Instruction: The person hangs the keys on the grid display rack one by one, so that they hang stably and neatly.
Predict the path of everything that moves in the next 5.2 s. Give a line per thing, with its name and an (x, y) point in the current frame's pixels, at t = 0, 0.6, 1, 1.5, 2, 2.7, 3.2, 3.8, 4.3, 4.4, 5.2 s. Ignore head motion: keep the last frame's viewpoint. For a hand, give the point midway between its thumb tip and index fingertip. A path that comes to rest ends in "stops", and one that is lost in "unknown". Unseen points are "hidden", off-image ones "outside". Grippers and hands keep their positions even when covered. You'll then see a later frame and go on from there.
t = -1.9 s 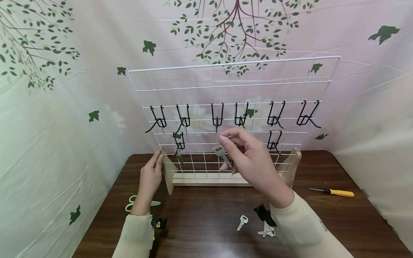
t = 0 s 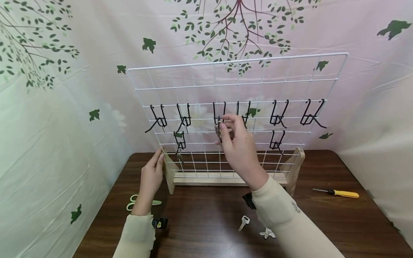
silver key on a ring: (244, 222) (244, 222) (244, 222) (244, 222) (244, 222) (236, 239) (239, 232) (240, 223) (239, 224) (239, 224) (240, 233)
right hand: (224, 121) (225, 134) (237, 158) (253, 193) (247, 234) (246, 239) (246, 236) (246, 224) (246, 224) (245, 224) (245, 228)

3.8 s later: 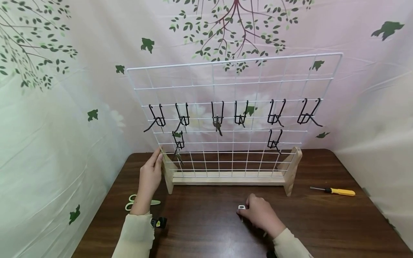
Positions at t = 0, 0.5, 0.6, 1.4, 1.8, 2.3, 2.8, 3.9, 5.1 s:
silver key on a ring: (243, 210) (242, 210) (242, 210) (243, 218) (244, 219) (243, 214) (243, 208) (242, 150) (252, 139)
right hand: (246, 213) (246, 213) (246, 213) (246, 216) (246, 214) (244, 207) (241, 201) (250, 138) (254, 125)

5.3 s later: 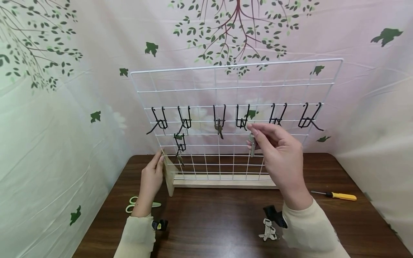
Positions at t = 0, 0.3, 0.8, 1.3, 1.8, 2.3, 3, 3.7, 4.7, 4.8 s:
silver key on a ring: (252, 144) (247, 144) (245, 144) (244, 142) (239, 137) (241, 133) stops
silver key on a ring: (268, 225) (268, 225) (268, 225) (268, 225) (268, 225) (268, 225) (268, 225) (266, 236) stops
right hand: (256, 129) (249, 130) (246, 129) (248, 130) (247, 131) (249, 136) (269, 181) (272, 233) stops

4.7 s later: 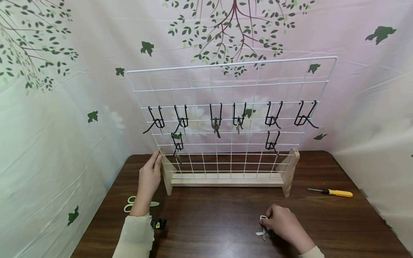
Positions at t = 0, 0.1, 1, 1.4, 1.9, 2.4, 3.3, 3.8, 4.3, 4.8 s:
silver key on a ring: (264, 221) (263, 221) (260, 220) (260, 216) (258, 220) (259, 221) (258, 210) (263, 196) (272, 185) (280, 166)
right hand: (268, 223) (268, 223) (269, 223) (269, 223) (269, 225) (270, 221) (267, 203) (273, 189) (281, 179) (290, 159)

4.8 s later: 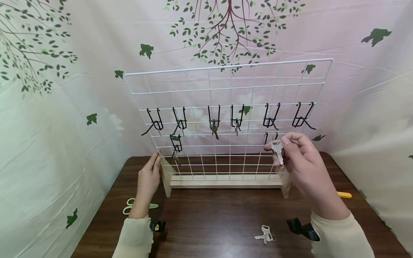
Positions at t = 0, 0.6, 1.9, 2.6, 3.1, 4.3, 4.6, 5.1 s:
silver key on a ring: (278, 150) (274, 138) (269, 130) (271, 135) stops
right hand: (287, 143) (284, 128) (282, 124) (291, 175) (275, 219) (268, 234) stops

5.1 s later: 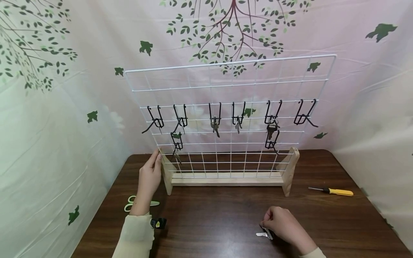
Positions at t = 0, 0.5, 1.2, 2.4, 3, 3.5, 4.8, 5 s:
silver key on a ring: (266, 231) (265, 229) (263, 212) (273, 183) (271, 164) (271, 158) (271, 151) (270, 150)
right hand: (268, 227) (266, 225) (264, 208) (280, 175) (282, 158) (280, 150) (280, 152) (283, 158)

